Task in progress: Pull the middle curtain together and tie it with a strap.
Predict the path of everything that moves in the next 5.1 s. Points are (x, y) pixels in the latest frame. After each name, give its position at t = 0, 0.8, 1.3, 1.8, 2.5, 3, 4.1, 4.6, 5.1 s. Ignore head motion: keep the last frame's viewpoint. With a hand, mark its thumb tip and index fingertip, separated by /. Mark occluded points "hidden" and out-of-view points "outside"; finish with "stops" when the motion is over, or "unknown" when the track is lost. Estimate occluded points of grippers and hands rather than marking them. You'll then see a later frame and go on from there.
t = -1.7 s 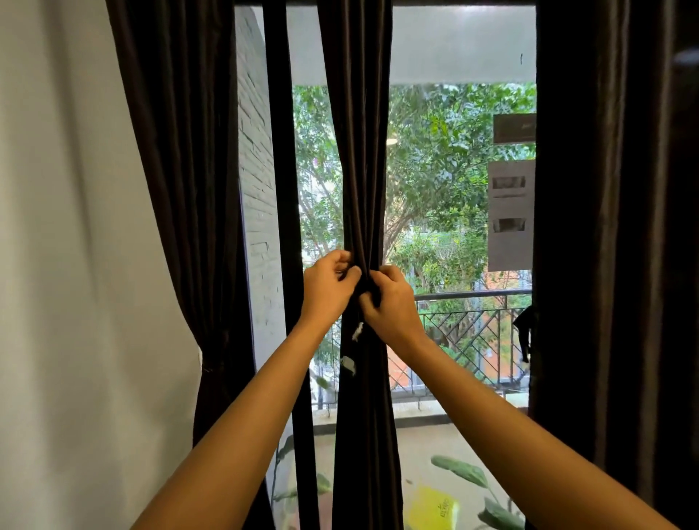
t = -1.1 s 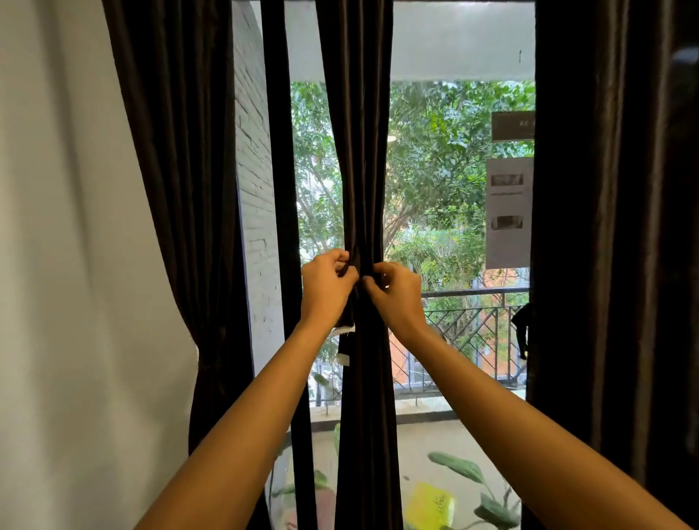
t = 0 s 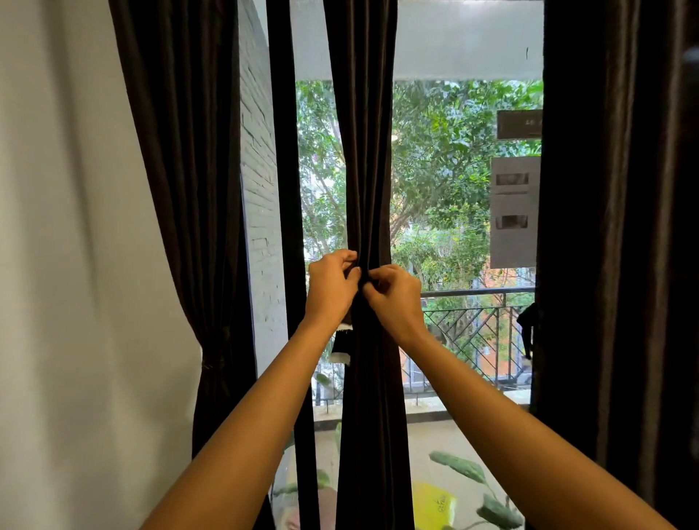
dark strap with white ends: (343, 333) (343, 333) (343, 333) (352, 317) (368, 278) (376, 270) (376, 263) stops
left hand: (354, 266)/(350, 250) (358, 265)/(352, 250) (367, 260)/(352, 250) (359, 256)/(364, 267) (353, 270)/(357, 258) (358, 269)/(358, 259) (373, 258)/(364, 251) (372, 258)/(372, 262) (373, 256)/(370, 255)
right hand: (368, 282)/(366, 273) (374, 287)/(366, 273) (371, 287)/(364, 271) (367, 290)/(363, 264) (370, 282)/(365, 272) (357, 272)/(359, 268) (376, 264)/(381, 263) (377, 260)/(390, 265) (374, 260)/(380, 264)

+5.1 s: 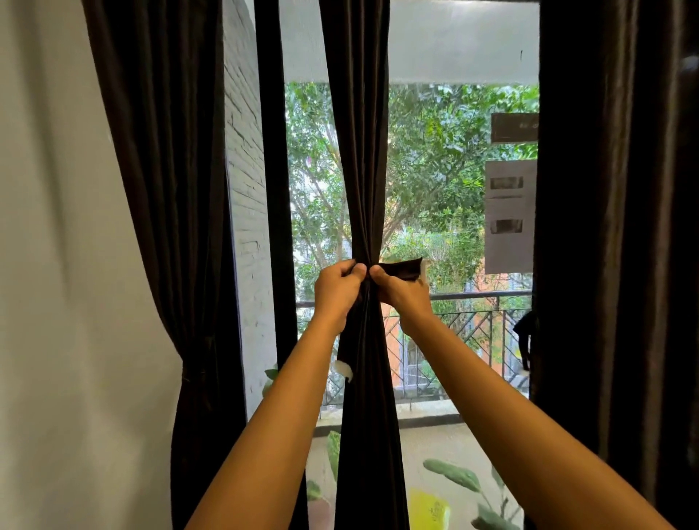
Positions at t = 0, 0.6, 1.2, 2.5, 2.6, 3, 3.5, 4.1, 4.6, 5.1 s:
left hand: (364, 263)/(361, 261) (363, 263)/(354, 258) (363, 265)/(360, 273) (366, 268)/(365, 261) (363, 269)/(362, 262) (376, 292)/(385, 300) (371, 281)/(379, 285) (366, 287)/(365, 288) (373, 271)/(368, 280) (370, 275)/(367, 283)
right hand: (364, 267)/(370, 271) (372, 272)/(380, 267) (368, 269)/(371, 267) (374, 273)/(374, 271) (374, 272)/(380, 269) (377, 267)/(388, 259) (372, 271)/(375, 286) (381, 294)/(386, 291) (363, 299)/(383, 305) (384, 256)/(383, 274)

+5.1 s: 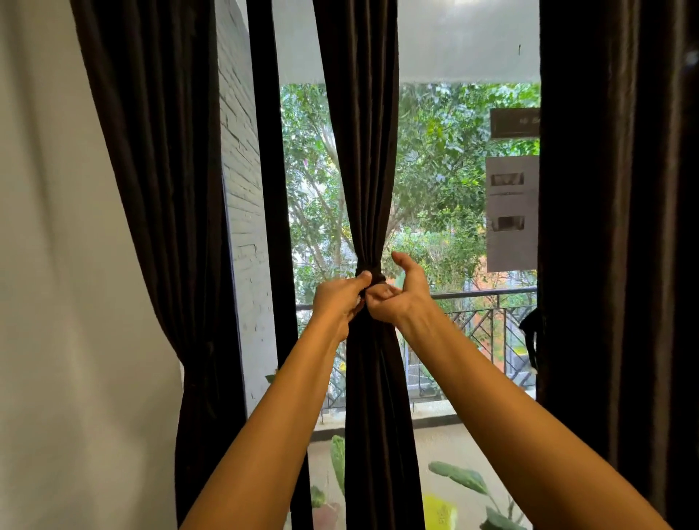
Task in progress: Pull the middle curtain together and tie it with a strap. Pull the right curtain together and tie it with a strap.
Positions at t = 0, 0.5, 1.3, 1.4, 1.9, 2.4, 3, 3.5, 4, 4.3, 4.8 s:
dark brown curtain: (617, 262) (617, 262) (617, 262) (617, 262) (617, 262) (617, 262) (617, 262) (617, 262) (617, 205) (606, 185) (605, 159)
dark strap with white ends: (372, 278) (363, 281) (371, 278) (369, 279) (361, 264) stops
left hand: (371, 275)/(369, 284) (359, 286)/(361, 289) (376, 310)/(364, 317) (376, 315)/(363, 322) (368, 287)/(345, 283) (494, 261)/(473, 251) (653, 235)/(616, 223) (655, 165)/(626, 137) (645, 91)/(633, 54) (640, 79)/(626, 38) (620, 58)/(619, 21)
right hand: (386, 256)/(385, 274) (367, 273)/(369, 276) (382, 227)/(384, 218) (380, 227)/(381, 220) (427, 226)/(416, 239) (543, 224)/(546, 243) outside outside outside (693, 55)/outside outside

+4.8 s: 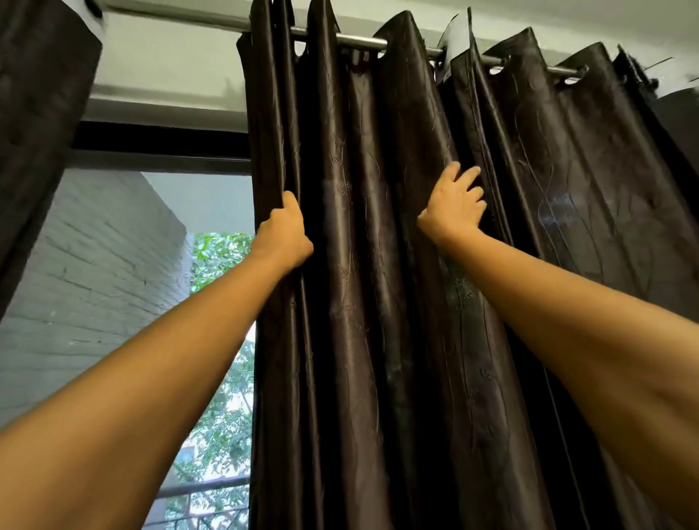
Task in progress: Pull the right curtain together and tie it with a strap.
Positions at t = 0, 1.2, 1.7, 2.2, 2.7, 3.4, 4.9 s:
dark brown curtain: (377, 328) (306, 369) (307, 398) (315, 415) (326, 410) (326, 448) (313, 492)
left hand: (296, 237)/(288, 204) (258, 270)/(249, 246) (258, 341)/(246, 306) (255, 406)/(241, 372) (263, 456)/(259, 437) outside outside
right hand: (426, 215)/(458, 166) (283, 227)/(283, 169) (339, 312)/(325, 288) (314, 399)/(313, 385) (284, 454)/(312, 424) outside outside

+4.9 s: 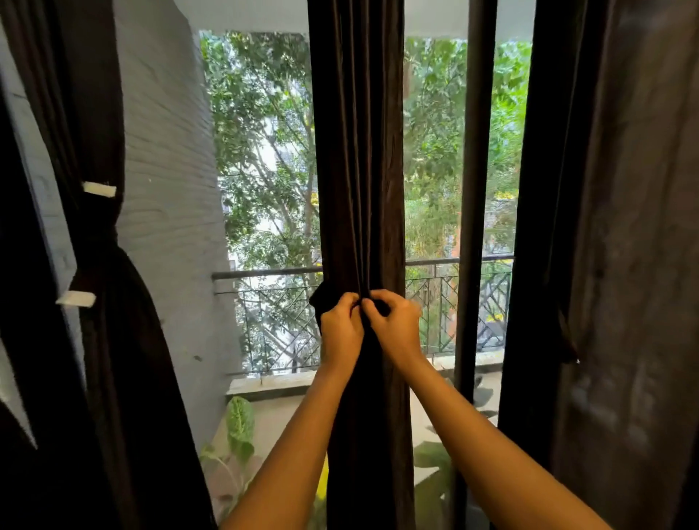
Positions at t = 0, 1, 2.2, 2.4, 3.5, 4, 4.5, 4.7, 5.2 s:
dark strap with white ends: (320, 298) (320, 298) (320, 298) (320, 298) (310, 300) (323, 318) (331, 311) stops
left hand: (355, 305)/(361, 303) (379, 306)/(373, 295) (368, 303)/(371, 307) (366, 304)/(367, 302) (333, 307)/(322, 304) (361, 317)/(357, 313) (355, 320)/(357, 315) (365, 318)/(366, 316) (375, 313)/(372, 316)
right hand: (367, 300)/(369, 291) (383, 318)/(381, 305) (374, 321)/(383, 299) (370, 324)/(370, 303) (376, 314)/(387, 281) (377, 329)/(383, 301) (367, 337)/(364, 305) (372, 325)/(383, 301) (372, 328)/(376, 311)

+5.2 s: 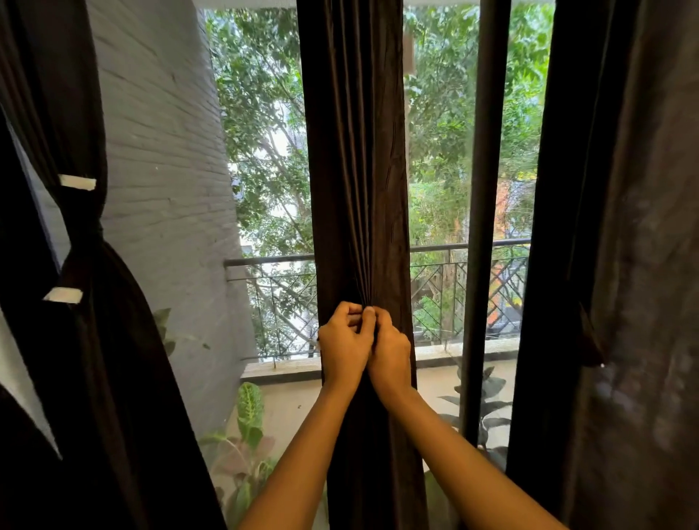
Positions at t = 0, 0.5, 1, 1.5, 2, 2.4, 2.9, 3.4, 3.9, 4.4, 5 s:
dark strap with white ends: (333, 306) (321, 317) (326, 306) (321, 306) (325, 305) (354, 294) (353, 293) (366, 288) (370, 282) stops
left hand: (368, 309)/(365, 312) (352, 309)/(347, 308) (357, 310)/(339, 301) (358, 312)/(329, 297) (358, 312)/(334, 295) (354, 323)/(341, 290) (351, 322)/(340, 296) (354, 317)/(342, 285) (359, 313)/(350, 280) (352, 277)/(353, 283) (356, 277)/(344, 266)
right hand: (365, 324)/(371, 306) (400, 302)/(405, 277) (383, 304)/(385, 288) (372, 301)/(380, 295) (366, 319)/(369, 291) (364, 319)/(359, 304) (352, 300)/(352, 298) (363, 286)/(357, 294) (366, 281)/(364, 295) (370, 268)/(368, 279) (371, 278)/(377, 279)

